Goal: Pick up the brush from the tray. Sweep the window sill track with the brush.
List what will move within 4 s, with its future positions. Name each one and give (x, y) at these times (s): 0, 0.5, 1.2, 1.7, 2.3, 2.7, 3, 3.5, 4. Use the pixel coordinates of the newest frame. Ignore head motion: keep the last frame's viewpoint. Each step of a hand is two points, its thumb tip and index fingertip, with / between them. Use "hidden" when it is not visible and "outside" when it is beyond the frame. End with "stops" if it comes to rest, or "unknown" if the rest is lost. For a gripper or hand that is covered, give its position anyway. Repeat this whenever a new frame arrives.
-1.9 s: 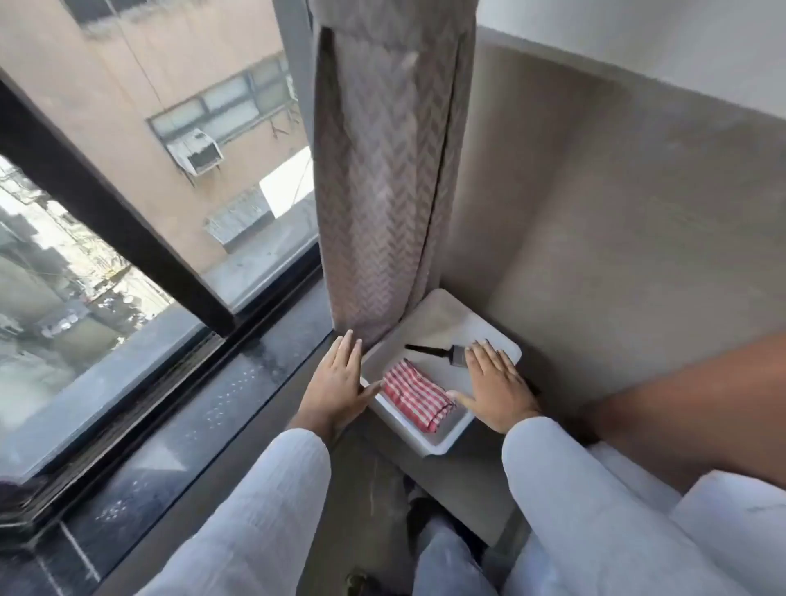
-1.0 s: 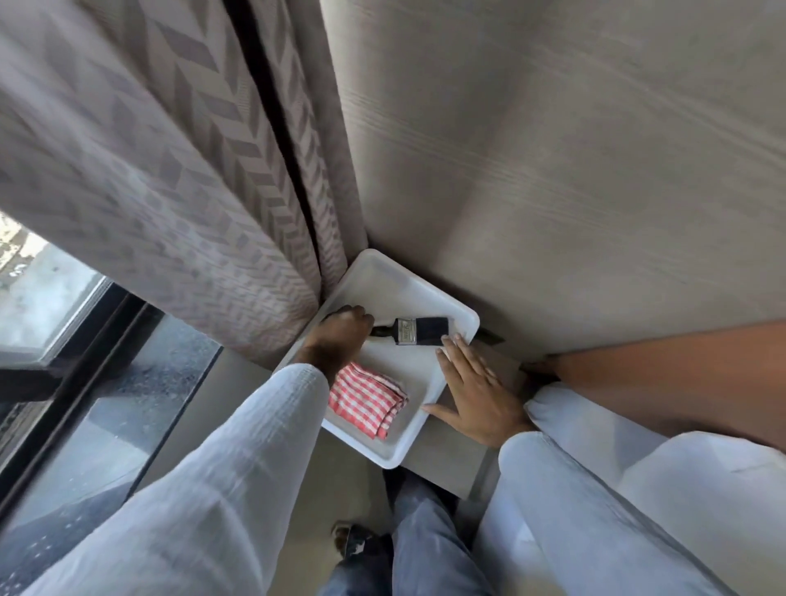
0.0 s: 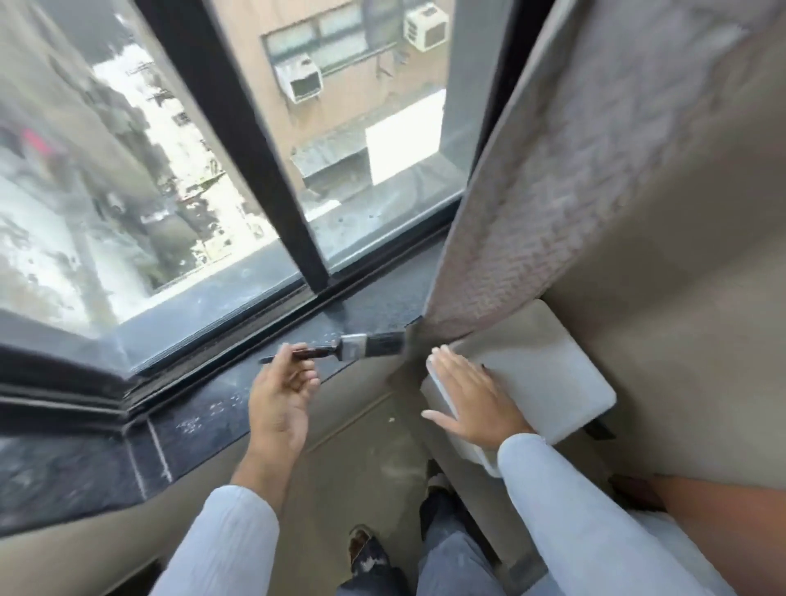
black paintbrush: (344, 349) (244, 302) (134, 377) (70, 398) (230, 310) (253, 320) (367, 272) (403, 263) (403, 263)
left hand: (279, 352)/(296, 353) (215, 323)/(222, 318) (113, 407)/(112, 406) (79, 409)/(83, 411) (241, 320)/(242, 324) (213, 356)/(225, 353) (347, 287)/(348, 279) (373, 285)/(369, 285) (449, 365)/(452, 356)
right hand: (421, 407)/(430, 353) (362, 378)/(376, 317) (361, 379)/(377, 317) (359, 379)/(377, 316) (360, 379)/(377, 315) (360, 376)/(377, 315) (378, 365)/(395, 311) (379, 366)/(396, 312) (490, 427)/(518, 390)

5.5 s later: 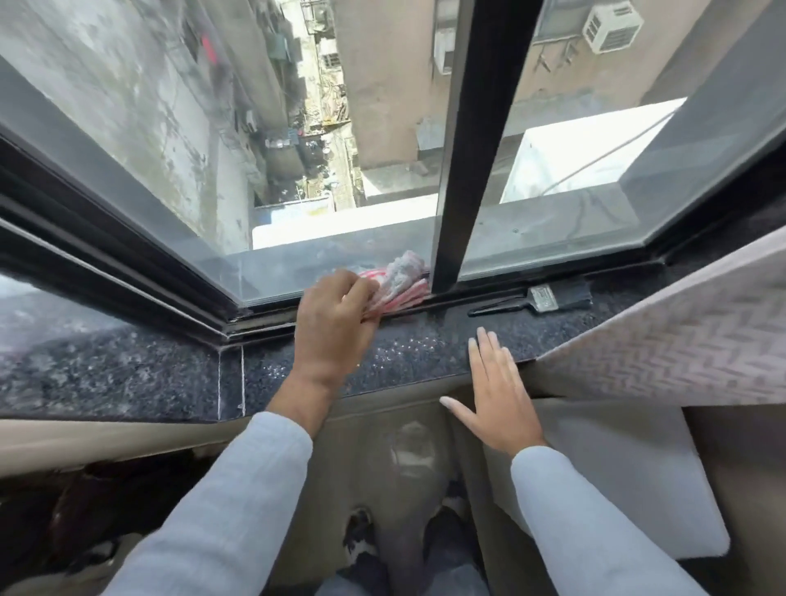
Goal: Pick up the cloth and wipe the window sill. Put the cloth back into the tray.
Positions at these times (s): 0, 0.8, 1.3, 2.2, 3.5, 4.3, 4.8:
red and white checkered cloth: (393, 285) (280, 314) (396, 295) (395, 383) (403, 354) (589, 462) (591, 497)
left hand: (366, 315)/(365, 294) (269, 314)/(271, 307) (379, 310)/(390, 290) (392, 377)/(395, 380) (372, 381)/(393, 360) (548, 460)/(572, 450) (557, 490)/(574, 486)
right hand: (444, 393)/(477, 340) (451, 388)/(482, 332) (455, 399)/(486, 340) (459, 413)/(492, 350) (455, 406)/(489, 339) (608, 552)/(649, 532) (611, 566)/(661, 549)

